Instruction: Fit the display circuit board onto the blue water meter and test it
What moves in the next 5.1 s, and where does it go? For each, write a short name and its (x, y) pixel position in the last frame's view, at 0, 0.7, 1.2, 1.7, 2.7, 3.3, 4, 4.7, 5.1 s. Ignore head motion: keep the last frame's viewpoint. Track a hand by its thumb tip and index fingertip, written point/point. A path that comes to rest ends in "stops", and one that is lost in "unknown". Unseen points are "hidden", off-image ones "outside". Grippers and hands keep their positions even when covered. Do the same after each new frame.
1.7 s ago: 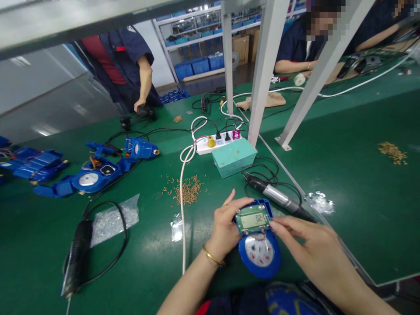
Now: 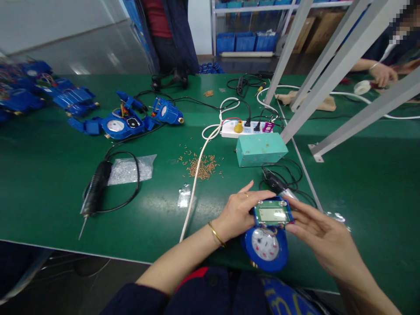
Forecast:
green LCD circuit board in blue holder: (272, 214) (277, 208) (281, 211) (284, 208) (282, 213) (285, 217) (277, 211) (273, 211) (277, 213)
left hand: (270, 215)/(278, 198) (269, 248)/(266, 230) (275, 236)/(262, 227) (275, 229)/(263, 219) (264, 216)/(262, 219) (263, 216)/(264, 219) (261, 214)/(267, 211) (265, 214)/(267, 211) (256, 221)/(250, 216)
right hand: (286, 225)/(284, 198) (287, 220)/(289, 197) (288, 225)/(295, 204) (290, 221)/(297, 201) (289, 227)/(299, 205) (295, 233)/(297, 211) (277, 226)/(284, 201) (263, 217)/(275, 198) (268, 218)/(279, 200)

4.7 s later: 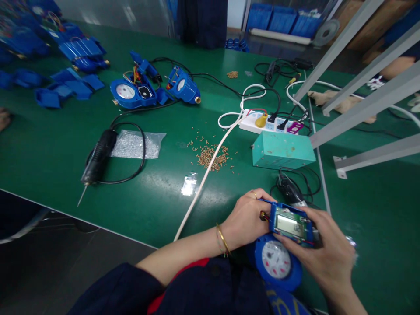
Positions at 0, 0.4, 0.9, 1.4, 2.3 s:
left hand: (277, 224)/(281, 221) (271, 233)/(264, 225) (272, 242)/(268, 236) (279, 255)/(271, 234) (292, 247)/(293, 209)

